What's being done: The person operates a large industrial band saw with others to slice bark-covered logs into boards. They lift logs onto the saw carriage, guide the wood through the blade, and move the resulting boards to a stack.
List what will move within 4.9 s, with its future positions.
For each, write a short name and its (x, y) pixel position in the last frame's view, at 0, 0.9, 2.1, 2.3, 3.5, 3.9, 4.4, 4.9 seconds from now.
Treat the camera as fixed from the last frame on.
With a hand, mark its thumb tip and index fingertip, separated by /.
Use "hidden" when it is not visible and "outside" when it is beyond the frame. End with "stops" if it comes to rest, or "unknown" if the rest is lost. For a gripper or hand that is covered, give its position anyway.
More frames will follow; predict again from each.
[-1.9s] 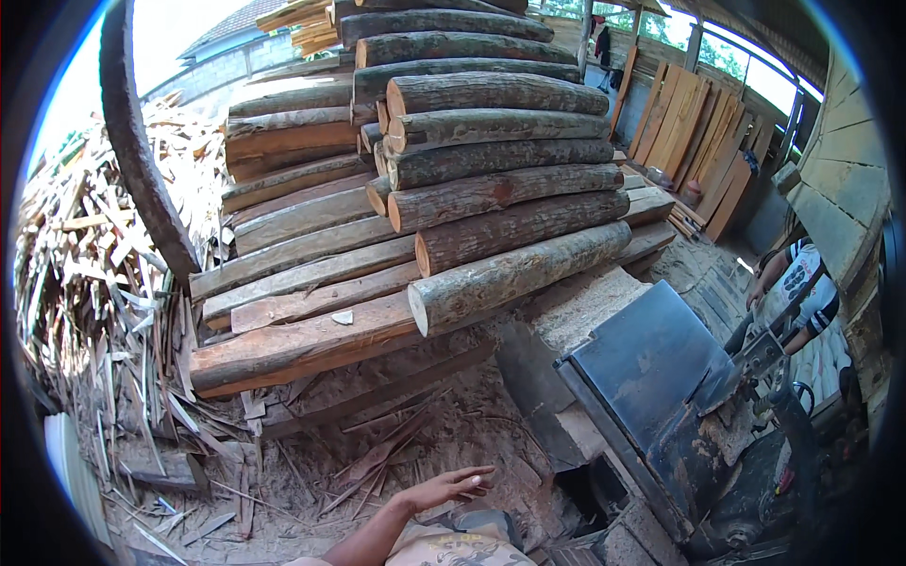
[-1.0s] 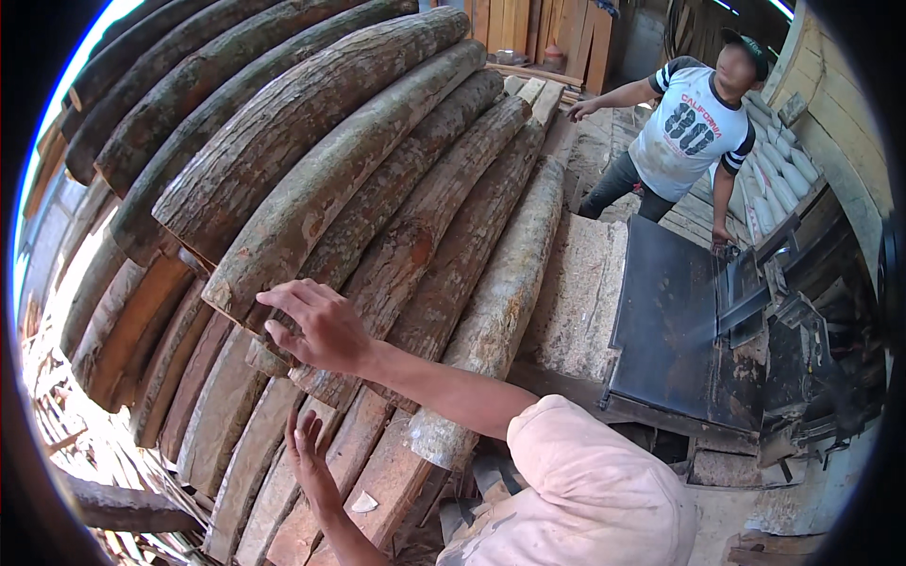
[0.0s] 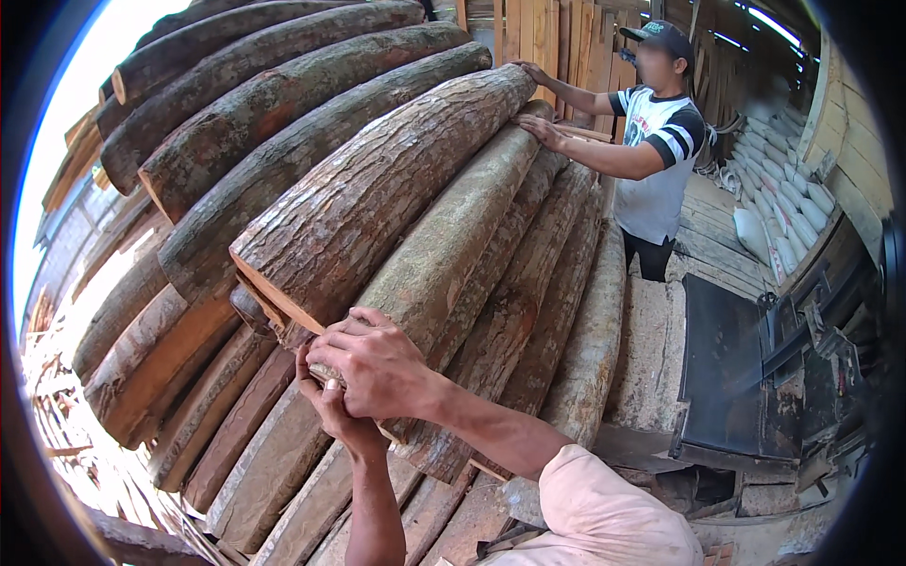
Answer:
pale bark-covered log: (460, 233) (479, 233) (546, 290) (556, 294) (728, 290) stops
stick with blue tip: hidden hidden hidden hidden hidden hidden (807, 490) (799, 459)
left hand: (322, 384)/(304, 349) (390, 404)/(356, 385) (506, 438)/(496, 394) (520, 440)/(496, 398) (665, 524)/(629, 520) (661, 563)/(638, 564) outside (650, 558)/(639, 556)
right hand: (331, 380)/(316, 355) (402, 470)/(407, 425) (522, 428)/(534, 419) (545, 426)/(527, 426) (760, 491)/(764, 487) (806, 484)/(808, 481) (800, 515)/(811, 500) (785, 504)/(792, 491)

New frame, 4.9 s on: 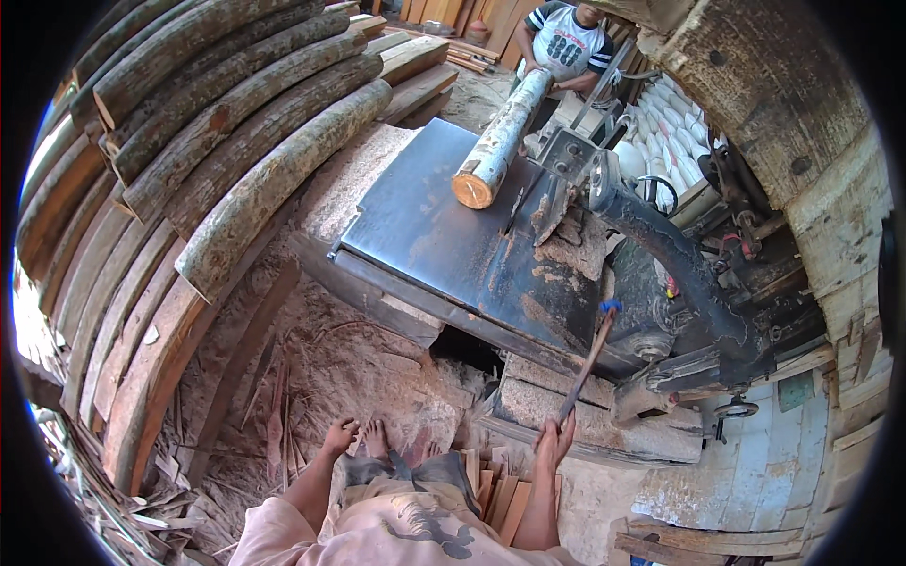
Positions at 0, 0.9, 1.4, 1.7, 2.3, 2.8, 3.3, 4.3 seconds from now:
pale bark-covered log: (503, 134) (503, 134) (503, 134) (503, 134) (463, 260) (474, 255) (436, 342) (447, 288)
stick with blue tip: (587, 365) (530, 388) (646, 444) (649, 430) stops
thin bark slab with pale cut face: hidden hidden hidden hidden hidden (494, 296) (460, 385) (459, 424)
left hand: (358, 422)/(354, 419) (342, 499)/(341, 494) (349, 429)/(347, 423) (353, 442)/(349, 436) (430, 292)/(421, 286) (413, 397)/(400, 359) (356, 508)/(351, 462) (367, 395)/(388, 392)
right hand: (552, 422)/(571, 409) (512, 446)/(533, 431) (633, 468)/(650, 459) (538, 437)/(549, 427) (495, 303)/(492, 307) (449, 395)/(437, 397) (391, 509)/(391, 496) outside

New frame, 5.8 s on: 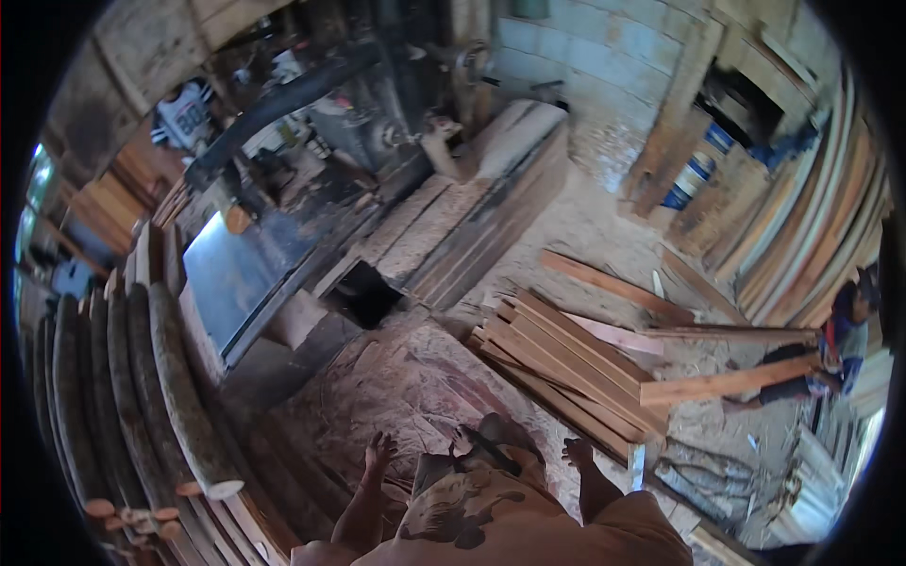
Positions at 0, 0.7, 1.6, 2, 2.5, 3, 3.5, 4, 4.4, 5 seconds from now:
pale bark-covered log: (231, 209) (231, 209) (234, 289) (271, 354) (345, 403) (265, 320) (238, 247) (225, 194) stops
narrow white-patched bark slab: hidden hidden (319, 281) (335, 302) (375, 324) (444, 315) (421, 365) hidden hidden hidden
left hand: (386, 436)/(383, 432) (314, 374)/(320, 377) (321, 383)/(313, 378) (381, 444)/(363, 433) (424, 491)/(444, 472) (338, 418)/(372, 402) (312, 295)/(318, 287) (577, 431)/(583, 417) (433, 432)/(423, 427) (399, 432)/(399, 435)
right hand: (565, 441)/(564, 445) (340, 291)/(347, 295) (332, 347)/(346, 333) (392, 405)/(393, 385) (501, 441)/(501, 408) (594, 361)/(601, 381) (596, 404)/(601, 428) (701, 413)/(699, 419) (504, 355)/(505, 355) (434, 347)/(441, 347)

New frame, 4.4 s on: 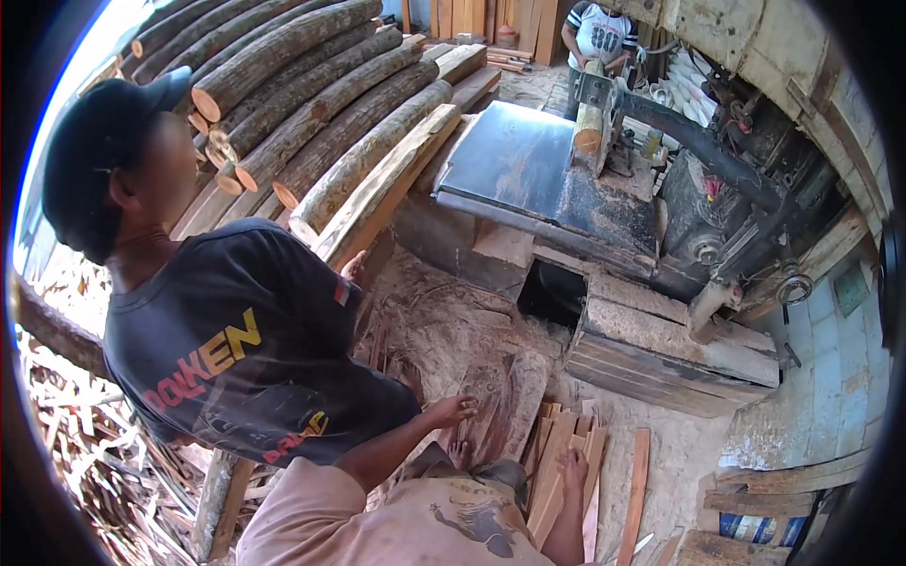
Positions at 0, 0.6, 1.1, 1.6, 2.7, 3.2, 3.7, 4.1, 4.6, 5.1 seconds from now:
pale bark-covered log: (590, 119) (590, 119) (578, 173) (577, 197) (493, 430) (521, 264) (570, 107) stops
wide greenish bark slab: hidden hidden (575, 147) (566, 186) (471, 366) (451, 306) (414, 409) (425, 543) outside hidden
left hand: (475, 417)/(471, 404) (449, 378)/(444, 378) (543, 213)/(537, 217) (531, 288)/(510, 284) (398, 529)/(408, 511) (394, 453)/(390, 445) outside (652, 534)/(667, 519) outside (256, 524)/(260, 522)
right hand: (568, 450)/(566, 450) (549, 383)/(549, 388) (591, 217)/(588, 228) (560, 290)/(562, 292) (428, 552)/(447, 516) (501, 396)/(508, 384) (417, 365)/(408, 369) (445, 546)/(449, 541) outside (438, 438)/(439, 440)

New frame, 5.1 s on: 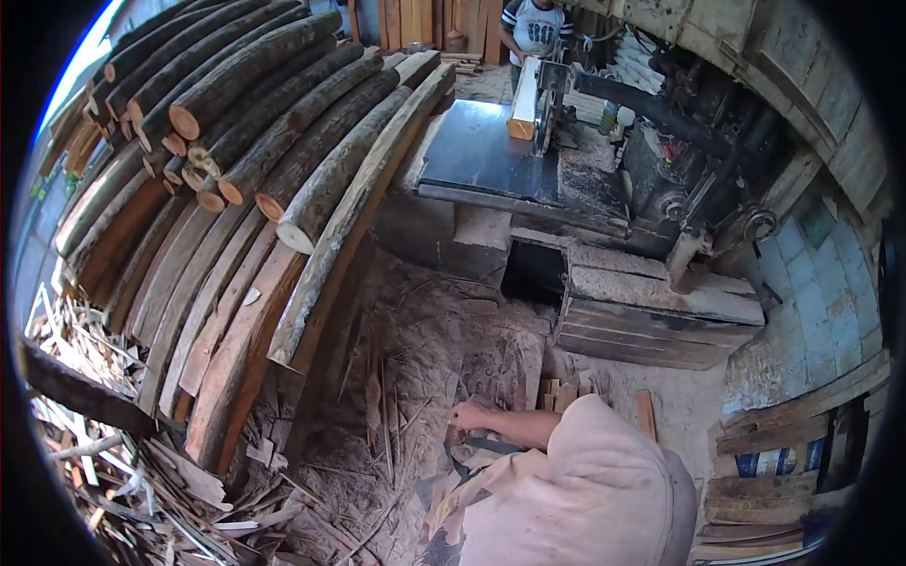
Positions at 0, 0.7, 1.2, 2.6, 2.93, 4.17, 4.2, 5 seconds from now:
pale bark-covered log: (527, 96) (527, 96) (527, 96) (511, 331) (522, 279) (609, 123) (609, 123) (533, 131)
pale sawn board: hidden hidden (538, 175) (520, 301) (534, 332) (595, 484) stops
left hand: (285, 544)/(288, 542) (473, 335)/(469, 340) (495, 207)/(487, 210) (466, 450)/(459, 429) (476, 406)/(466, 392) (445, 341)/(445, 341) (445, 339)/(443, 338) (513, 203)/(502, 207)
right hand: (456, 424)/(458, 426) (535, 304)/(533, 307) (571, 194)/(589, 191) (500, 456)/(505, 439) (539, 481)/(539, 471) (545, 429)/(542, 434) (544, 423)/(542, 428) (540, 209)/(540, 220)

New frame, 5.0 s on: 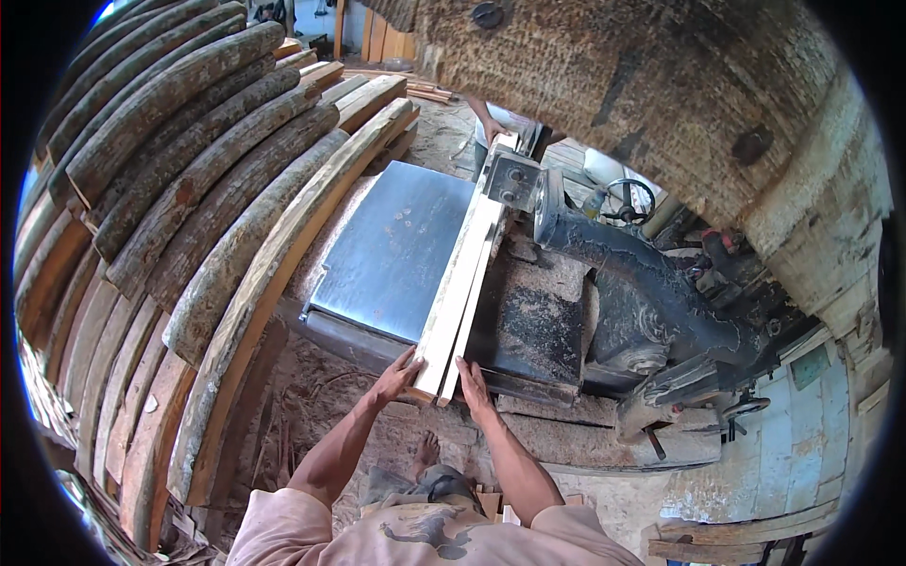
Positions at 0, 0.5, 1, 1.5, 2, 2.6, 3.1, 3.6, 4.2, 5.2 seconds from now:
pale bark-covered log: (462, 269) (429, 378) (395, 494) (413, 422) (483, 240) (483, 240) (483, 240) (464, 285) (427, 397) (407, 438)
pale sawn board: (476, 290) (463, 347) (437, 446) (448, 483) (475, 560) outside stops
pale sawn board: hidden hidden hidden hidden hidden hidden (491, 249) (475, 292) (441, 407) (428, 521)
left hand: (420, 361)/(411, 349) (382, 480)/(376, 456) outside/(345, 550) (378, 552)/(364, 523) outside/(474, 545) (302, 521)/(298, 508) (395, 426)/(392, 416) (426, 378)/(419, 360) (389, 517)/(384, 486) (370, 543)/(367, 516)
right hand: (460, 361)/(462, 361) (424, 496)/(431, 476) outside outside outside outside (457, 461)/(459, 458) (454, 380)/(458, 376) (413, 525)/(414, 505) outside

